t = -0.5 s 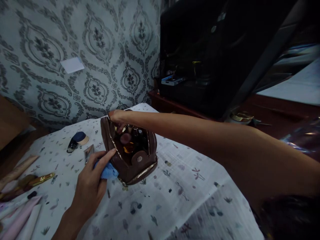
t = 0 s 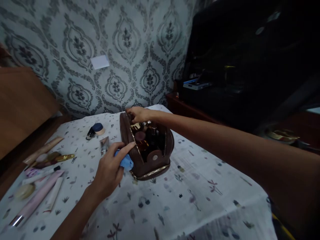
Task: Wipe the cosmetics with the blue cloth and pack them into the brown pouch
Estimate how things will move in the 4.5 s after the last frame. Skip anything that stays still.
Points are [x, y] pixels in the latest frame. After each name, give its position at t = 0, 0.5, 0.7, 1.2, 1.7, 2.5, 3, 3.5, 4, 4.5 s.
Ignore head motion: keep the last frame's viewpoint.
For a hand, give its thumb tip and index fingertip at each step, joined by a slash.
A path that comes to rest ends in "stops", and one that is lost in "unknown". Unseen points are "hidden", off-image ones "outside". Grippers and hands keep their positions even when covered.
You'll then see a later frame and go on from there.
blue cloth: [126, 161] [124, 163] [126, 163] [109, 153] [89, 136] [88, 140] [78, 162] [74, 174] [79, 184] [75, 176]
black bottle with silver cap: [90, 134] [90, 134] [90, 134] [90, 134] [90, 134] [90, 134] [91, 152] [89, 169] [89, 177] [88, 186]
left hand: [115, 163]/[133, 143] [116, 160]/[133, 144] [117, 159]/[134, 144] [101, 151]/[108, 136] [90, 134]/[87, 135] [88, 139]/[85, 140] [77, 165]/[81, 157] [70, 177]/[81, 170] [89, 182]/[87, 175] [85, 193]/[88, 181]

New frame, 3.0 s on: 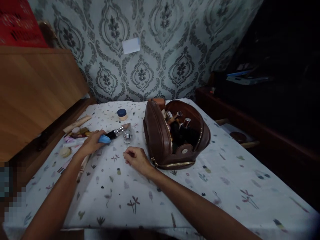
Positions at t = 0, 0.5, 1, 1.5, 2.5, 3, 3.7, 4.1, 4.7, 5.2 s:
blue cloth: [105, 139] [103, 148] [106, 157] [104, 150] [101, 149] [101, 151] hidden hidden hidden hidden
black bottle with silver cap: [115, 133] [114, 148] [113, 155] [112, 161] [108, 161] [107, 161] [108, 161] [107, 161] [108, 162] [110, 162]
left hand: [104, 142]/[107, 136] [100, 150]/[108, 146] [114, 158]/[112, 152] [112, 166]/[114, 157] [114, 168]/[111, 156] [114, 166]/[110, 156] stops
right hand: [124, 154]/[125, 158] [127, 150]/[127, 142] [122, 156]/[122, 153] [119, 159]/[119, 160] [113, 162]/[116, 158] [114, 159]/[118, 158] [115, 160]/[118, 157] [116, 161]/[114, 157] [116, 158]/[121, 158] [116, 157]/[123, 161]

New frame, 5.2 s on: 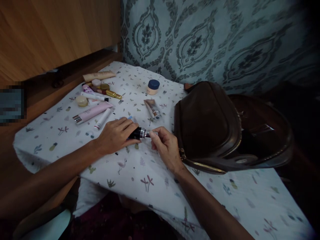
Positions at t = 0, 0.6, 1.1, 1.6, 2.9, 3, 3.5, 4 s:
blue cloth: hidden hidden [131, 138] [127, 139] [140, 119] [140, 118] [142, 128] hidden
black bottle with silver cap: [139, 133] [141, 133] [143, 133] [147, 129] [146, 133] [147, 132] [159, 132] [211, 136]
left hand: [142, 139]/[137, 128] [144, 139]/[138, 127] [147, 142]/[142, 126] [140, 133]/[136, 133] [144, 118]/[142, 132] [141, 118]/[142, 127] [147, 134]/[139, 130] unknown
right hand: [149, 131]/[150, 137] [148, 132]/[149, 132] [155, 127]/[155, 134] [171, 120]/[166, 131] [166, 130]/[158, 127] [168, 128]/[162, 129] [176, 124]/[168, 132] [212, 147]/[199, 133]

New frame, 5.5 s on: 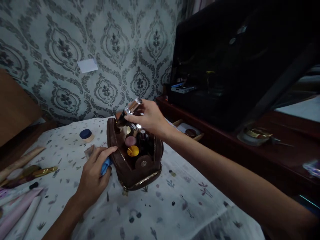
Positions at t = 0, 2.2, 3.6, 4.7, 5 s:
black bottle with silver cap: [129, 111] [118, 126] hidden [119, 130] [119, 130]
right hand: [125, 116]/[128, 112] [116, 122]/[117, 124] [120, 129]/[117, 128] [129, 156]/[134, 159] [124, 151]/[130, 155]

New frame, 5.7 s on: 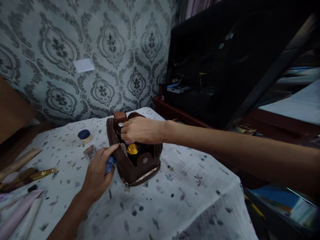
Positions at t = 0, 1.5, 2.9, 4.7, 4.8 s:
cream cosmetic tube: [123, 147] [125, 143] [119, 115] [116, 118] [116, 118]
right hand: [126, 140]/[129, 141] [130, 140]/[133, 144] [123, 113]/[119, 114] [117, 117]/[117, 119] [116, 116]/[116, 117]

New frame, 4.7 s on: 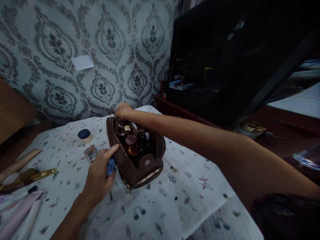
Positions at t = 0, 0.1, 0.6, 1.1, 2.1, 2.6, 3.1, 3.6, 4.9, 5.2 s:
blue cloth: [110, 166] [110, 167] [110, 166] [110, 166] [66, 176] outside [16, 207] hidden [66, 191] [60, 196]
pink tube with silver cap: [21, 212] [21, 212] [21, 212] [21, 212] [21, 212] [21, 212] [10, 230] [44, 198] hidden hidden
metallic bronze and silver tube: [90, 153] [90, 153] [90, 153] [90, 153] [90, 153] [90, 153] [90, 153] [90, 153] [78, 166] [79, 171]
left hand: [109, 164]/[118, 145] [110, 164]/[118, 145] [111, 164]/[119, 145] [111, 163]/[119, 144] [65, 180]/[74, 171] outside [28, 209]/[19, 212] unknown
right hand: [118, 116]/[117, 118] [117, 115]/[116, 116] [125, 140]/[127, 143] [142, 160]/[149, 163] [85, 225]/[82, 233] [81, 202]/[79, 207] [83, 202]/[80, 207] [86, 196]/[84, 202] [90, 191]/[92, 162] [88, 185]/[96, 159]

